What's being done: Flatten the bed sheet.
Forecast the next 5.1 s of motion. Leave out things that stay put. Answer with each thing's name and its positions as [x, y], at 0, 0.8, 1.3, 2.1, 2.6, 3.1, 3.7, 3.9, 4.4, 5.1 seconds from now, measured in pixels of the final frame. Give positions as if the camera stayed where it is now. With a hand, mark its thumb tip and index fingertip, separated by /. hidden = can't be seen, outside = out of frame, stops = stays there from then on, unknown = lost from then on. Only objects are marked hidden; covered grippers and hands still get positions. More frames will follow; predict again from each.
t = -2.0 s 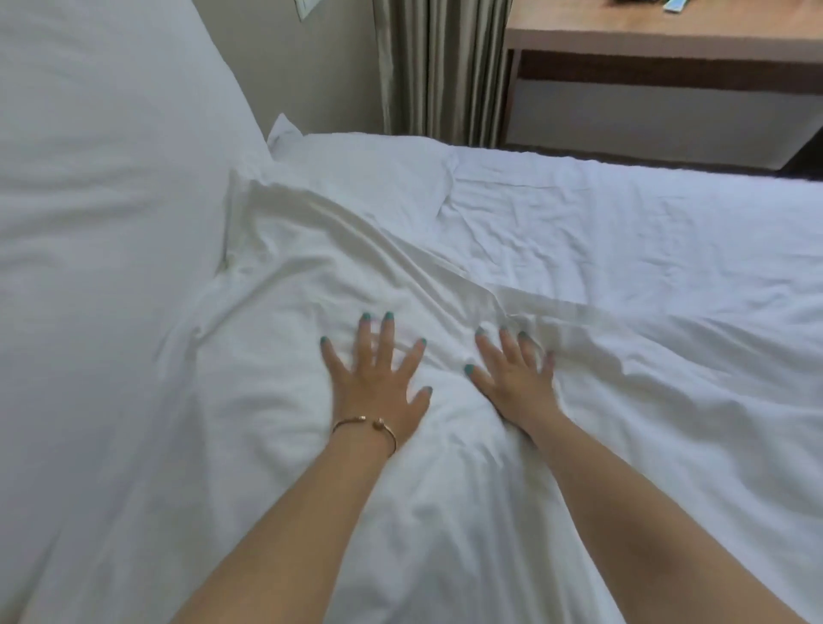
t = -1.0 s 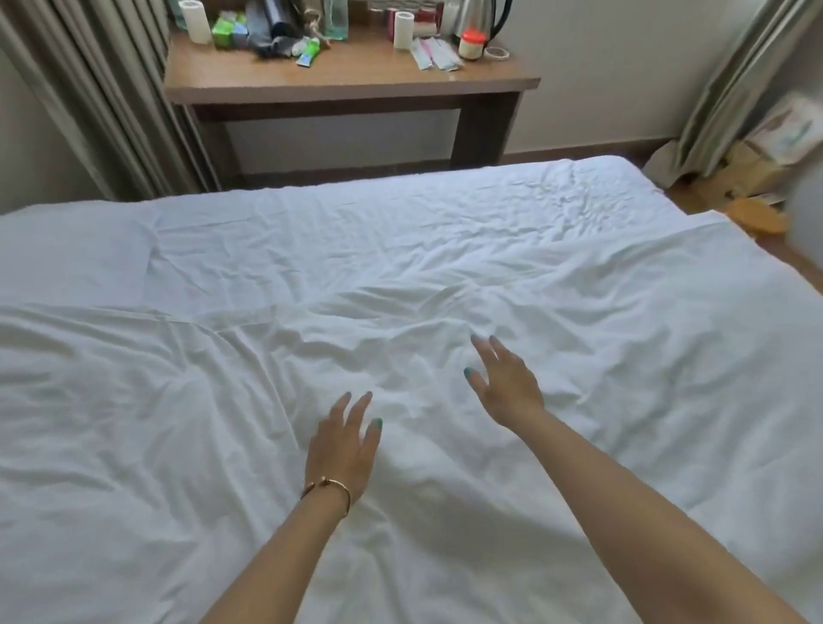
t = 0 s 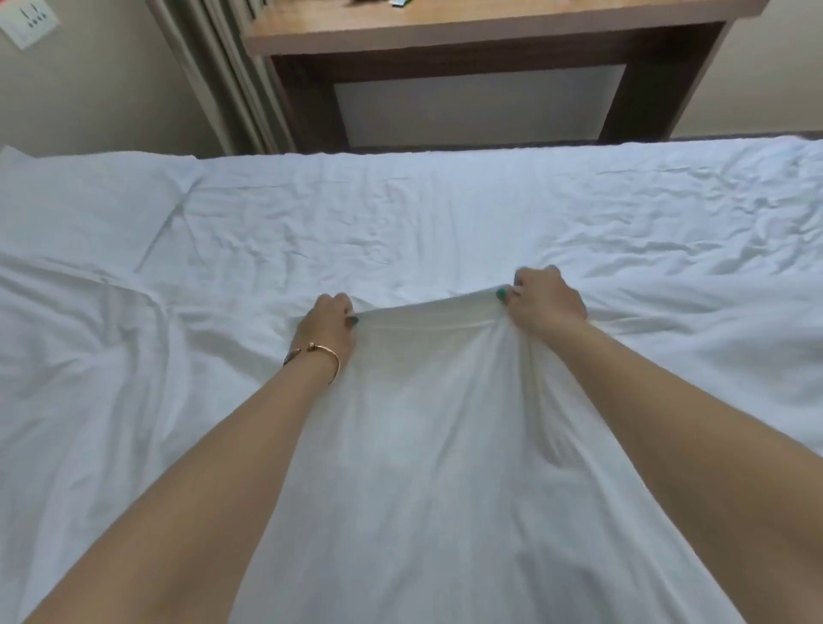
white duvet: [431, 444] [417, 414] [382, 510] [559, 545] [730, 460] [708, 444] [697, 408] [686, 398] [618, 407] [599, 602]
left hand: [346, 320]/[348, 319] [401, 305]/[363, 276] [395, 554]/[380, 476] [454, 448]/[397, 431] [730, 368]/[652, 306] [624, 300]/[607, 299] [638, 298]/[601, 286] [663, 301]/[631, 270] [606, 361]/[564, 319] outside/[556, 617]
right hand: [502, 295]/[515, 301] [477, 324]/[530, 288] [478, 535]/[504, 478] [592, 556]/[573, 544] [790, 371]/[801, 328] [818, 312]/outside [767, 297]/[808, 286] [770, 299]/[796, 296] [665, 353]/[657, 315] outside/[662, 613]

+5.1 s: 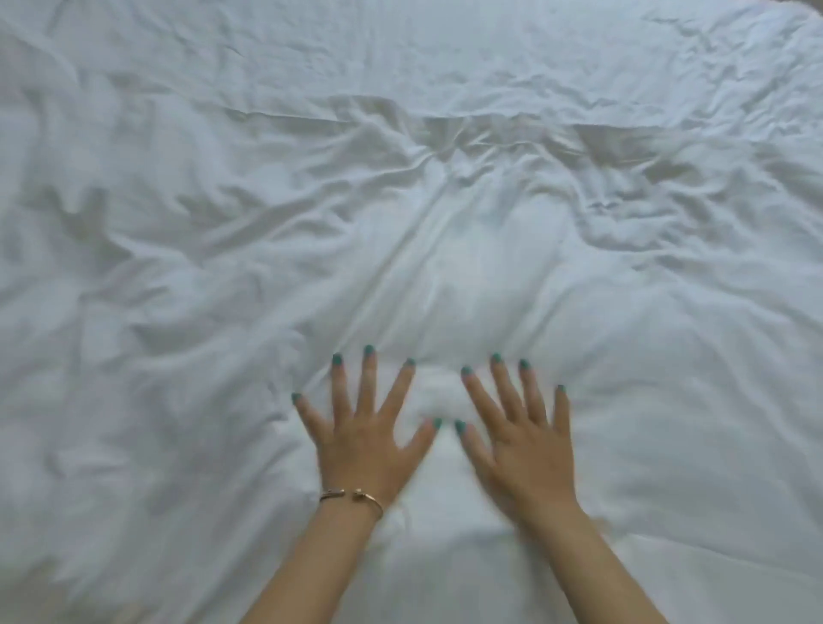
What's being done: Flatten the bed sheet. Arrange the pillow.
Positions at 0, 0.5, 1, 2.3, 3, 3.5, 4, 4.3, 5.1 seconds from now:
white duvet: [431, 347] [370, 394] [298, 431] outside outside outside outside outside [322, 441]
left hand: [430, 421]/[408, 369] [294, 518]/[284, 461] [179, 545]/[167, 484] outside outside outside outside outside [187, 593]/[232, 481]
right hand: [479, 419]/[485, 372] [424, 509]/[429, 454] [233, 610]/[248, 525] outside outside outside outside outside [224, 437]/[348, 389]

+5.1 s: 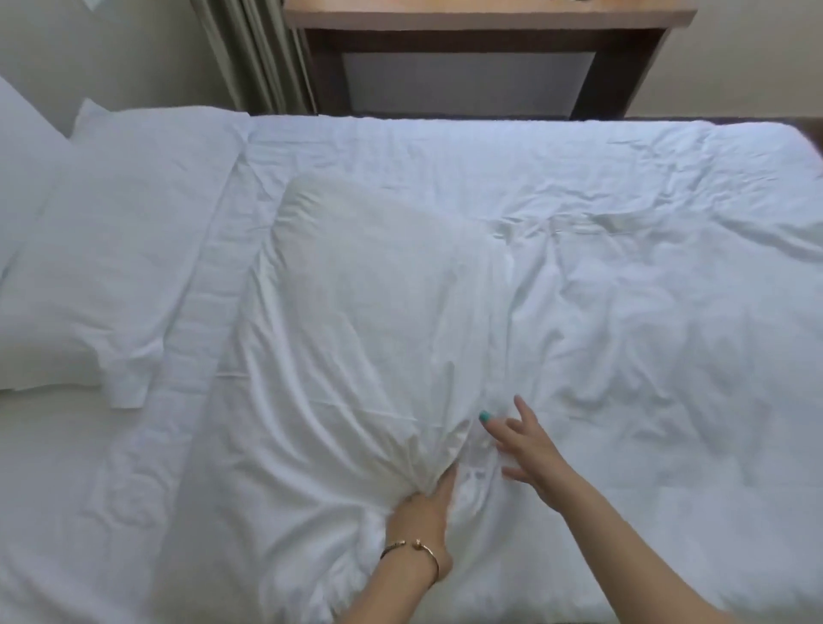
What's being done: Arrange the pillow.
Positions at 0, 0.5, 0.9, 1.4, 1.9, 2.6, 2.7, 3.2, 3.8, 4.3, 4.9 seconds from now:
white duvet: [527, 412] [534, 392] [549, 381] [533, 368] [533, 374] [523, 391] [525, 381] [562, 398] [672, 405] stops
left hand: [442, 546]/[463, 456] [445, 558]/[435, 477] [536, 544]/[510, 456] [511, 404]/[460, 350] [492, 405]/[449, 355] [403, 563]/[390, 490] [405, 573]/[394, 493] [415, 587]/[416, 516] outside [805, 563]/[749, 525] outside
right hand: [477, 413]/[512, 392] [428, 373]/[494, 344] [492, 381]/[518, 332] [460, 260]/[462, 201] [481, 370]/[485, 339] [455, 544]/[454, 499] [476, 583]/[484, 533] [507, 607]/[517, 554] outside outside outside

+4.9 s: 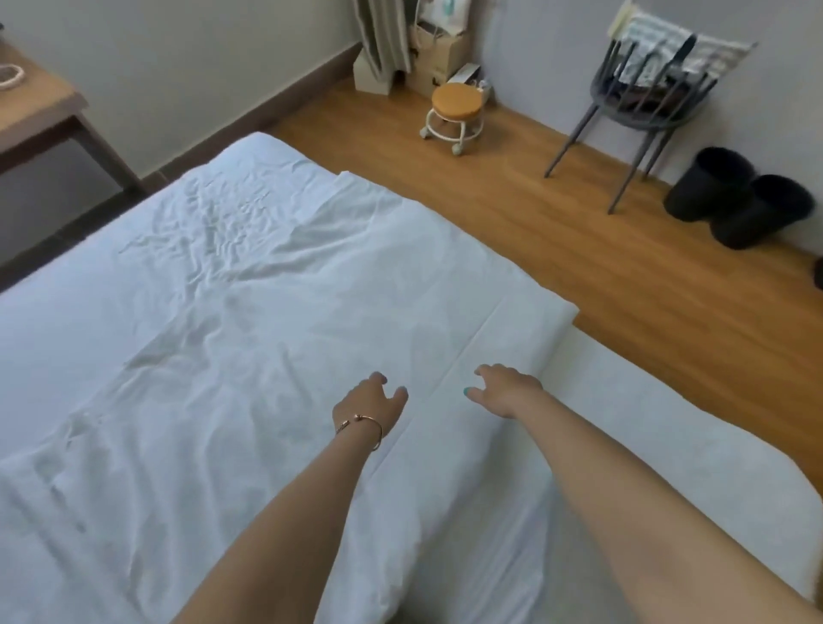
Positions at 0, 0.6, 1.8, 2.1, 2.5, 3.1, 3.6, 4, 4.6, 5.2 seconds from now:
white duvet: [270, 399] [360, 346] [404, 293] [409, 296] [417, 295] [348, 365] [149, 621] outside [160, 610] [150, 602]
left hand: [401, 384]/[384, 376] [458, 315]/[406, 292] [521, 308]/[479, 270] [520, 309]/[479, 271] [519, 311]/[480, 270] [409, 299]/[399, 288] [168, 608]/[144, 584] [256, 575]/[207, 555] outside [168, 567]/[171, 538]
right hand: [466, 386]/[479, 367] [454, 304]/[447, 264] [530, 289]/[560, 302] [537, 267]/[531, 275] [522, 234]/[523, 222] [448, 239]/[447, 224] outside outside [252, 577]/[251, 522] [216, 482]/[183, 463]

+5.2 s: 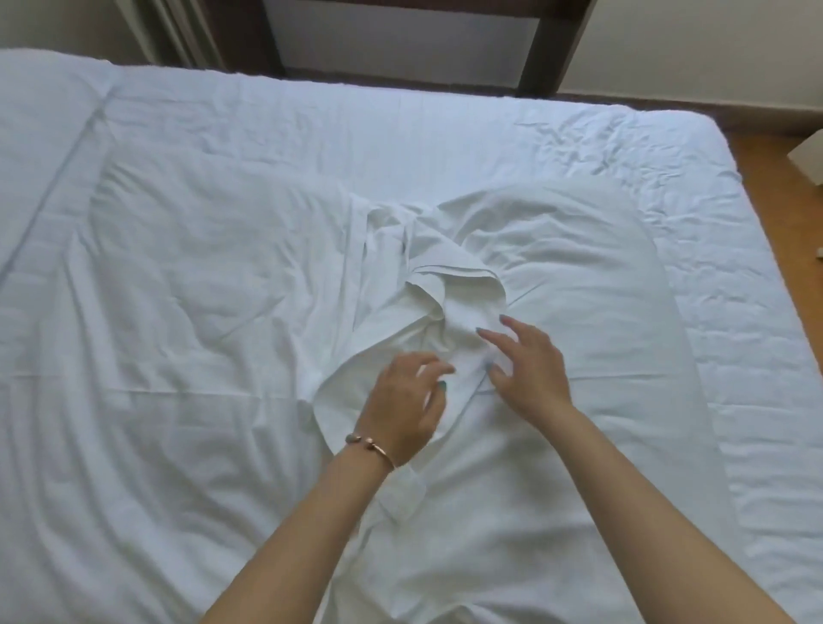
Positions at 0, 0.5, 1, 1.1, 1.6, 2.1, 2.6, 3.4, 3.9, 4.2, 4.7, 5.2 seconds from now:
white duvet: [373, 386] [386, 370] [402, 346] [398, 339] [390, 324] [376, 319] [369, 324] [373, 362] [363, 384] [365, 389] [361, 391] [359, 383]
left hand: [440, 388]/[450, 367] [429, 326]/[429, 310] [422, 255]/[405, 253] [418, 244]/[410, 238] [395, 190]/[404, 186] [403, 222]/[408, 218] [365, 151]/[368, 126] [384, 335]/[384, 310] [328, 505]/[318, 447] [388, 560]/[389, 521] [364, 598]/[335, 545] [402, 587]/[405, 499]
right hand: [490, 361]/[484, 321] [505, 369]/[518, 331] [510, 366]/[520, 332] [511, 370]/[520, 338] [514, 358]/[522, 337] [514, 360]/[523, 339] [513, 357]/[523, 335] [512, 357]/[520, 325] [524, 424]/[519, 393] [504, 489]/[497, 454] [486, 558]/[473, 513] [542, 578]/[576, 517]

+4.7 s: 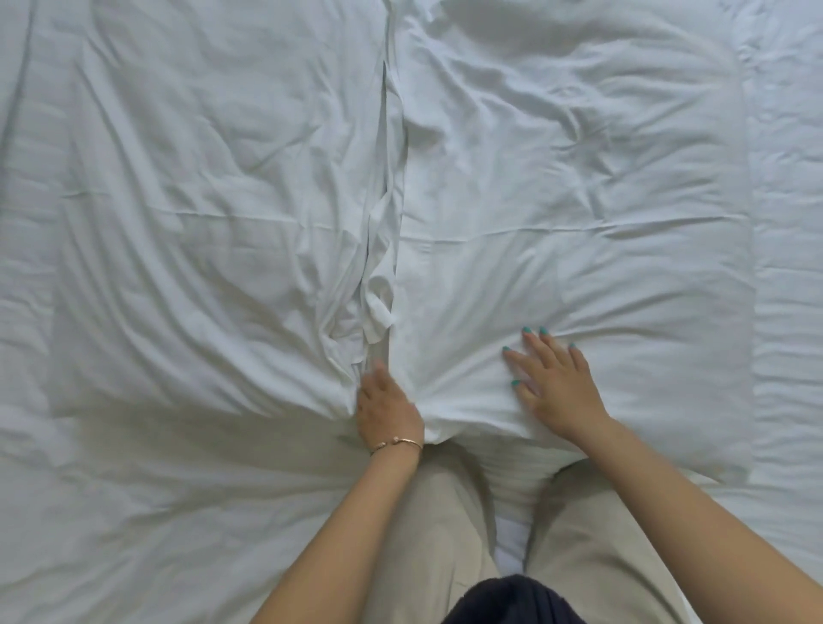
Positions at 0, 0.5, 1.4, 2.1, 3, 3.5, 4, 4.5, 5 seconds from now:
white duvet: [405, 232] [404, 223] [521, 245] [496, 248] [78, 193] [156, 154] [193, 133] [211, 141] [205, 142]
left hand: [408, 404]/[382, 365] [442, 397]/[449, 326] [667, 364]/[614, 289] [641, 367]/[605, 285] outside [126, 222]/[101, 196] [138, 209]/[115, 187] [129, 205]/[104, 184] [129, 205]/[114, 190]
right hand: [518, 378]/[507, 345] [567, 392]/[604, 349] [709, 327]/[755, 297] [730, 291]/[770, 217] [52, 157]/[33, 87] [34, 86]/[38, 15] [88, 111]/[87, 56] [85, 105]/[88, 52] [79, 101]/[84, 51]

